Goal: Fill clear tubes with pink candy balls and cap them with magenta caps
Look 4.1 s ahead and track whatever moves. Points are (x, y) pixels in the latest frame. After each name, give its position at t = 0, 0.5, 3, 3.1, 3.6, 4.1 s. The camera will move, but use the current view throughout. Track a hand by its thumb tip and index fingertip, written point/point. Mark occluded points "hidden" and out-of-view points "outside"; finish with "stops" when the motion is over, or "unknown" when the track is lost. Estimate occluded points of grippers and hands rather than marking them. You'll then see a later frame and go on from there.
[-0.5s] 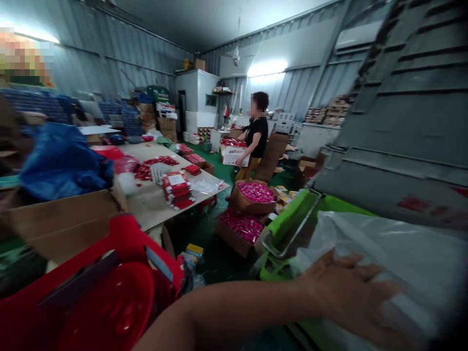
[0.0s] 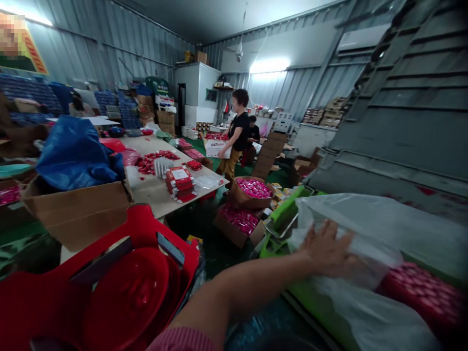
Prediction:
red plastic scoop: hidden hidden (390, 285) (399, 285) outside hidden
translucent plastic crate liner: (380, 249) (413, 279) (418, 261) (431, 264) (428, 265) (414, 265)
left hand: (367, 261)/(355, 232) (353, 249)/(350, 234) (350, 251)/(345, 239) (350, 249)/(345, 240) (350, 248)/(345, 231) (354, 250)/(347, 229)

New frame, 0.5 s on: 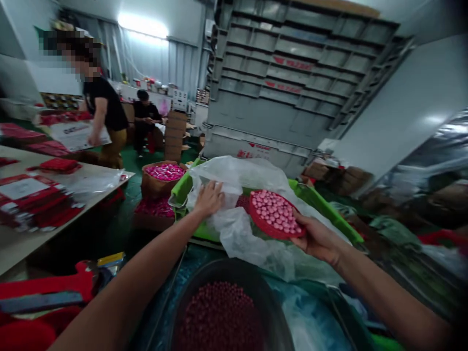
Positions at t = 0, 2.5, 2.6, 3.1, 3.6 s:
red plastic scoop: hidden (244, 202) (247, 200) (264, 201) (306, 281)
translucent plastic crate liner: (245, 195) (247, 185) (250, 184) (249, 185) (245, 188)

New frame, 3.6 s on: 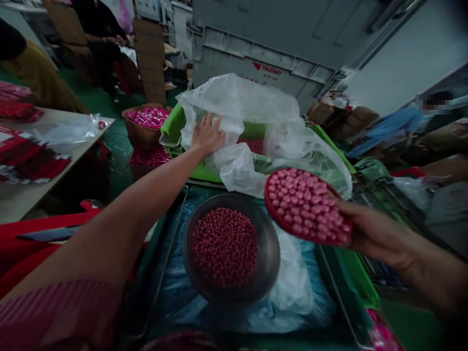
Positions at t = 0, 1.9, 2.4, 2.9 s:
red plastic scoop: (307, 207) hidden (251, 145) hidden
translucent plastic crate liner: (249, 122) (251, 123) (252, 117) (252, 109)
left hand: (223, 130)/(218, 117) (219, 137)/(218, 132) unknown

